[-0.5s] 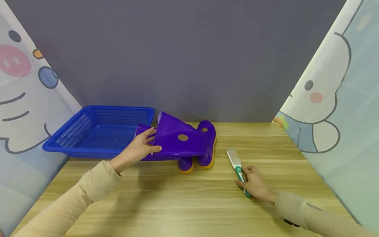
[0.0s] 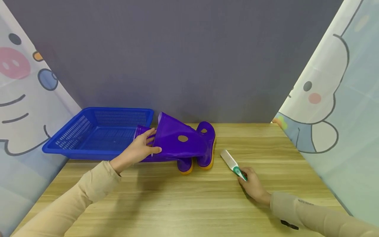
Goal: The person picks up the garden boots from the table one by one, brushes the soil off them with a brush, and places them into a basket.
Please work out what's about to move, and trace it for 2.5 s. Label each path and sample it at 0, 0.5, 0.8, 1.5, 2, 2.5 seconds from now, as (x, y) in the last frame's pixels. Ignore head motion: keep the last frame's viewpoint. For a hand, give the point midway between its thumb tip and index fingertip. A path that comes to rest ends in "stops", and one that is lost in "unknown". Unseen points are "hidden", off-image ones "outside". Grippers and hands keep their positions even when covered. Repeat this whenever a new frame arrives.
purple rubber boot: (186, 142) (186, 142) (186, 142) (186, 141) (193, 137) (214, 135)
white and green brush: (236, 170) (236, 166) (236, 166) (235, 166) (241, 158) (260, 145)
left hand: (155, 139) (155, 140) (155, 139) (155, 139) (176, 122) (214, 110)
right hand: (241, 177) (241, 173) (240, 172) (239, 174) (246, 164) (265, 150)

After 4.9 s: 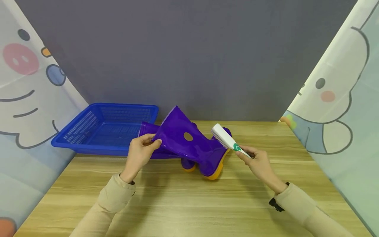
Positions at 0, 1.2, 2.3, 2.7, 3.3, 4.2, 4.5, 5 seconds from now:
white and green brush: (235, 146) (213, 145) (204, 147) (207, 148) (211, 150) (202, 147) (205, 148) (208, 149)
right hand: (238, 152) (216, 151) (207, 153) (210, 154) (213, 155) (205, 152) (208, 153) (211, 155)

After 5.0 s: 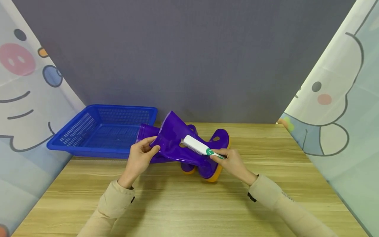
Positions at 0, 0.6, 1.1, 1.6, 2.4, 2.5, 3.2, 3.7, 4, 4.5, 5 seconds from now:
right hand: (211, 157) (209, 151) (208, 154) (212, 155) (211, 152) (211, 152) (207, 154) (211, 156) (212, 157) (214, 155) (215, 150)

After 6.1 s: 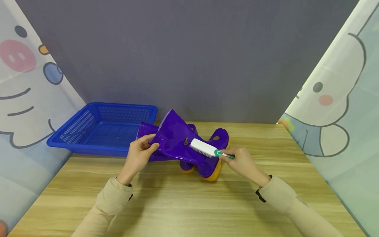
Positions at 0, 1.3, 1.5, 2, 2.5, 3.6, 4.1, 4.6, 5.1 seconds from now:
white and green brush: (217, 153) (216, 153) (219, 152) (208, 148) (216, 153) (223, 147) (230, 154) (235, 151) (235, 156)
right hand: (221, 157) (219, 159) (223, 157) (211, 154) (220, 158) (228, 153) (235, 159) (240, 157) (241, 161)

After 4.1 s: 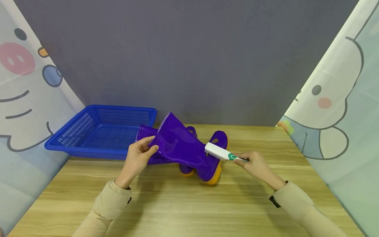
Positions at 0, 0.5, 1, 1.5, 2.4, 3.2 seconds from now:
purple rubber boot: (188, 149) (188, 148) (188, 148) (189, 148) (212, 151) (222, 138)
white and green brush: (230, 156) (234, 153) (234, 158) (251, 156) (263, 162) (277, 161)
left hand: (155, 144) (156, 143) (155, 142) (157, 141) (199, 139) (225, 104)
right hand: (234, 161) (240, 159) (240, 163) (256, 162) (269, 168) (284, 167)

